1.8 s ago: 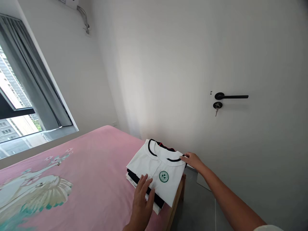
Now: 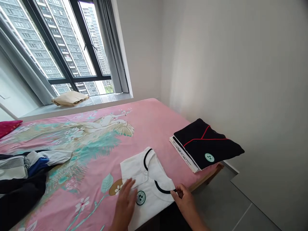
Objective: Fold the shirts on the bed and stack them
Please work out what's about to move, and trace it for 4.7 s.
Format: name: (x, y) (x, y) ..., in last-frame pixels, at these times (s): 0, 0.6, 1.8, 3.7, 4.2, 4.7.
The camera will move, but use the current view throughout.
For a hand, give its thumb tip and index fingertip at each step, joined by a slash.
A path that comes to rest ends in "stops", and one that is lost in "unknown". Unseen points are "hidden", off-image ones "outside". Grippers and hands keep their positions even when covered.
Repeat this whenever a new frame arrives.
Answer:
white shirt with black-trimmed collar and green badge: (144, 185) (149, 186) (114, 206) (130, 183) (131, 182) (124, 185)
left hand: (135, 190)/(135, 182) (152, 151)/(157, 153) (74, 217)/(76, 210) (167, 162)/(165, 155) (171, 155)/(165, 151) unknown
right hand: (173, 191)/(174, 192) (169, 191)/(167, 188) (142, 203)/(138, 190) unknown

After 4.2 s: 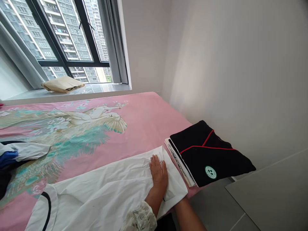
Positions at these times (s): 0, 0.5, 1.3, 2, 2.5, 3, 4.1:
white shirt with black-trimmed collar and green badge: (108, 194) (96, 201) (92, 199) (97, 192) (94, 199) (95, 200) (88, 215)

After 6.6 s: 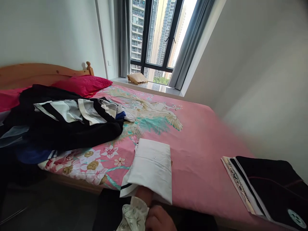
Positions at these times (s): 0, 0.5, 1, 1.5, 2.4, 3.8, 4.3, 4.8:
white shirt with black-trimmed collar and green badge: (150, 169) (151, 169) (151, 173) (151, 171) (151, 169) (154, 170) (158, 165) (176, 159)
right hand: (157, 214)/(152, 217) (154, 202)/(152, 194) (155, 212)/(155, 196) (155, 215)/(155, 202) (152, 169)/(155, 157) (175, 168)/(171, 167) (168, 165)/(163, 156) (188, 186)/(175, 172)

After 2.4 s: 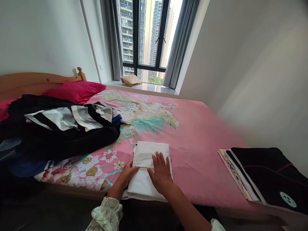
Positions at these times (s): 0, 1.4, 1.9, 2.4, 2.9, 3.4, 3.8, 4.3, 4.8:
white shirt with black-trimmed collar and green badge: (150, 169) (154, 170) (157, 165) (174, 157) (172, 163) (173, 164) (172, 165) (172, 165) (174, 164)
left hand: (141, 168)/(140, 161) (142, 168)/(144, 159) (147, 164)/(146, 155) unknown
right hand: (151, 169)/(154, 157) (174, 165)/(170, 165) (166, 163)/(161, 155) (187, 181)/(174, 169) (179, 181)/(179, 167) (185, 184)/(185, 172) (188, 187)/(189, 174) (188, 194)/(190, 178) (189, 173)/(188, 165)

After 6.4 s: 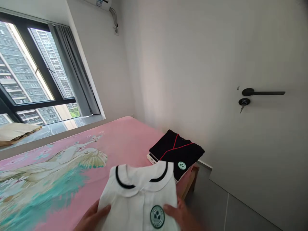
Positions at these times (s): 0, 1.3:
white shirt with black-trimmed collar and green badge: (140, 202) (178, 153)
right hand: (166, 205)/(160, 189) (198, 147)/(202, 139)

